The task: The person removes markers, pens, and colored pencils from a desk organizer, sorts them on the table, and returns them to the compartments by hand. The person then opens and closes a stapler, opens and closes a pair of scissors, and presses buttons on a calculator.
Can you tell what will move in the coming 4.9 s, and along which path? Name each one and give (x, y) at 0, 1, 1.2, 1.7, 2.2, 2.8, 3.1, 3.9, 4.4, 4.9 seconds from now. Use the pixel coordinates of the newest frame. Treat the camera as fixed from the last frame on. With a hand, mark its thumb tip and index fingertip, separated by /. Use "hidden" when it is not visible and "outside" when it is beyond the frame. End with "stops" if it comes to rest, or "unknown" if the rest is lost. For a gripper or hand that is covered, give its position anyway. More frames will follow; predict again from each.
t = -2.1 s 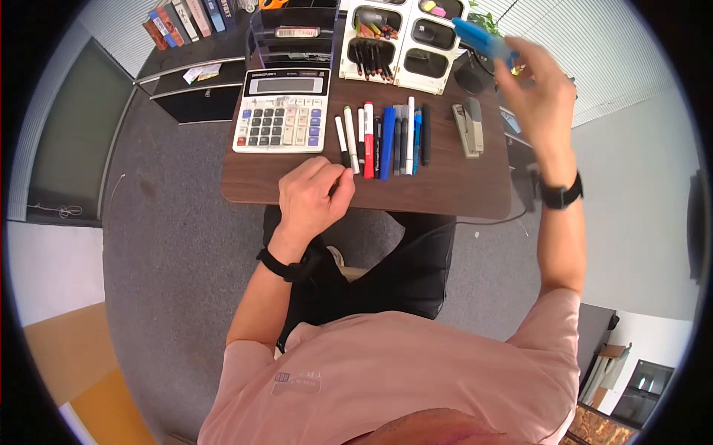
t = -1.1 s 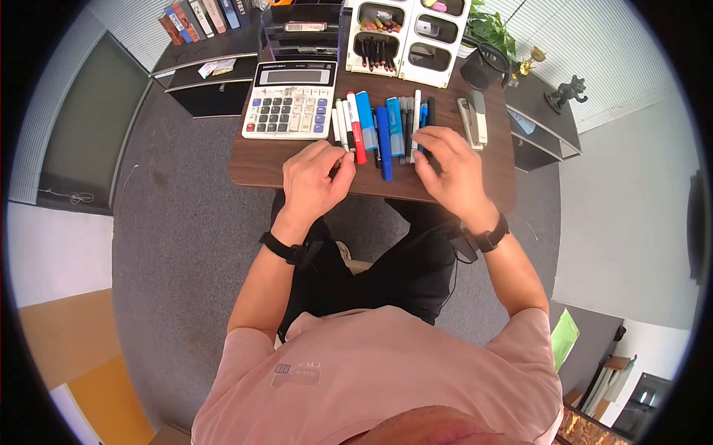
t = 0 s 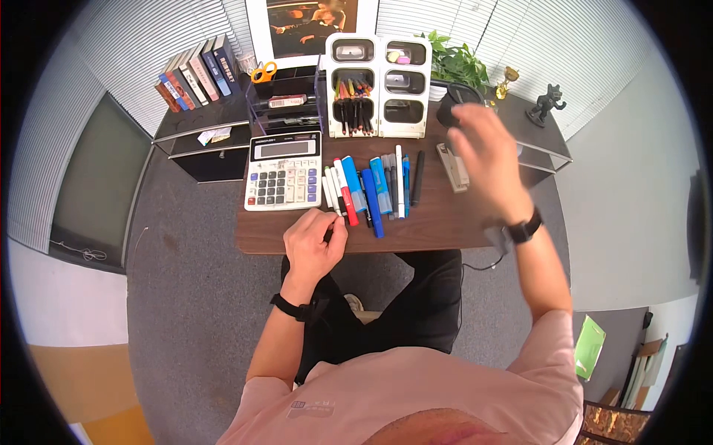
yellow and pink highlighters: (398, 58) (398, 59) (396, 58) (417, 64) (400, 172) (398, 184) stops
right hand: (454, 135)/(456, 114) (395, 65)/(388, 53) (394, 63)/(387, 53) (425, 70)/(422, 56) (411, 194)/(407, 180) (433, 195)/(435, 181) (433, 194)/(431, 187) (424, 204)/(426, 191) stops

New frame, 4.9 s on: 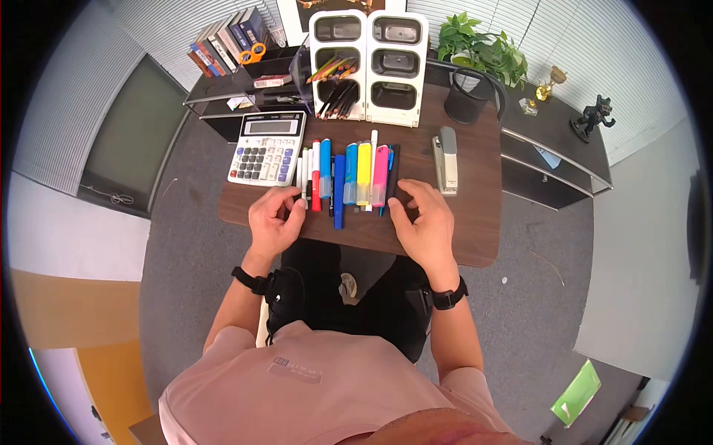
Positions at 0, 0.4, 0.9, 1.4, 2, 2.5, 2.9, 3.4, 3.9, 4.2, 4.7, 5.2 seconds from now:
dark blue and orange colored pencils: (346, 68) (346, 68) (346, 68) (346, 68) (346, 68) (346, 68) (346, 68) (347, 72) (349, 74) (341, 78) (369, 166) (360, 175)
left hand: (300, 200)/(298, 192) (300, 197)/(299, 190) (296, 204)/(294, 198) (292, 200)/(293, 198) (270, 189)/(265, 200) (270, 190)/(268, 195) stops
right hand: (394, 204)/(402, 185) (399, 198)/(408, 184) (410, 189)/(411, 185) (408, 187)/(409, 184) (405, 188)/(406, 185) (384, 141)/(386, 131) (345, 92)/(344, 70) (336, 84)/(337, 70) (337, 81)/(338, 70) (345, 91)/(347, 75) (366, 197)/(366, 184) (359, 212)/(360, 191)

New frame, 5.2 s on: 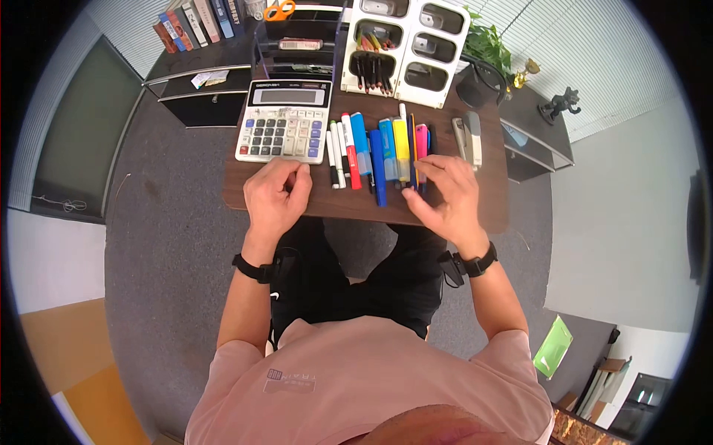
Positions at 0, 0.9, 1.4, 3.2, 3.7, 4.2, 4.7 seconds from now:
yellow and green colored pencils: (374, 42) (374, 44) (374, 43) (399, 145) stops
right hand: (412, 189)/(417, 168) (377, 58)/(377, 41) (374, 55)/(375, 45) (393, 199)/(397, 183) (451, 182)/(454, 171) stops

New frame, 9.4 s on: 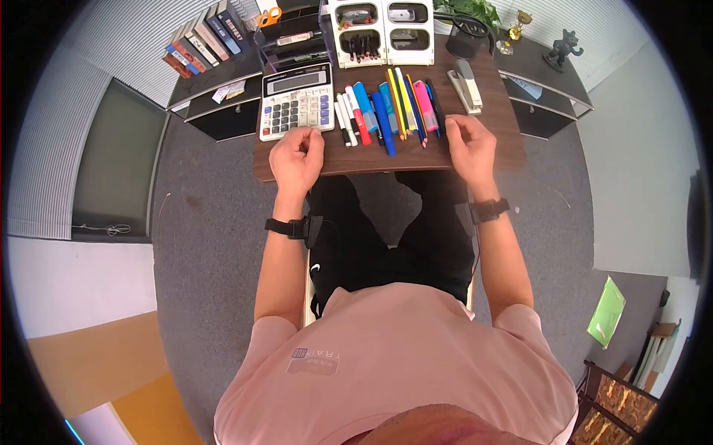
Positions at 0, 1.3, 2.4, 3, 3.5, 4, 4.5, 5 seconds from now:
orange, pink and green colored pencils: (344, 23) (344, 23) (338, 28) (361, 38) (402, 80) (393, 90) (392, 97) (388, 103)
right hand: (449, 120)/(448, 119) (481, 89)/(477, 83) (341, 34)/(333, 29) (380, 58)/(370, 44) (413, 106)/(406, 95) (398, 125)/(396, 110) (392, 130)/(393, 117) (397, 120)/(396, 113)

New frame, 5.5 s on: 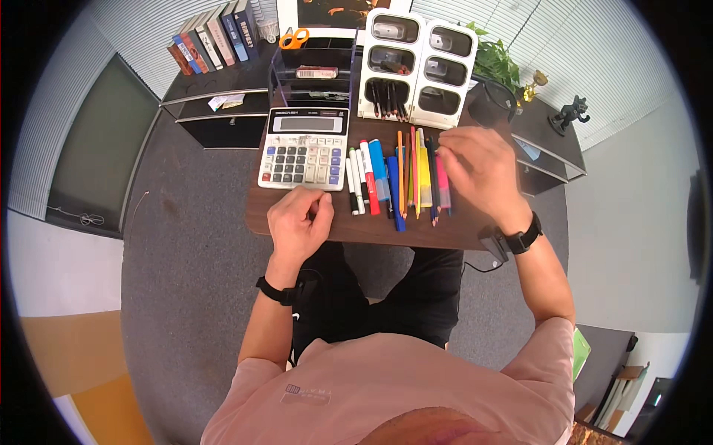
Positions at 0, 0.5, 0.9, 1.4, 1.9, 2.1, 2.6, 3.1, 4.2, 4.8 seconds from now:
brown and dark green colored pencils: (401, 68) (401, 68) (401, 68) (401, 68) (401, 68) (401, 68) (394, 68) (390, 69) (480, 121) (444, 177)
right hand: (445, 151)/(446, 145) (431, 96)/(429, 79) (420, 92)/(416, 70) (420, 88)/(414, 69) (425, 85)/(421, 67) (421, 83)/(419, 64) (395, 79)/(394, 64) (390, 77)/(388, 68) (500, 136)/(503, 124) (450, 198)/(453, 188)

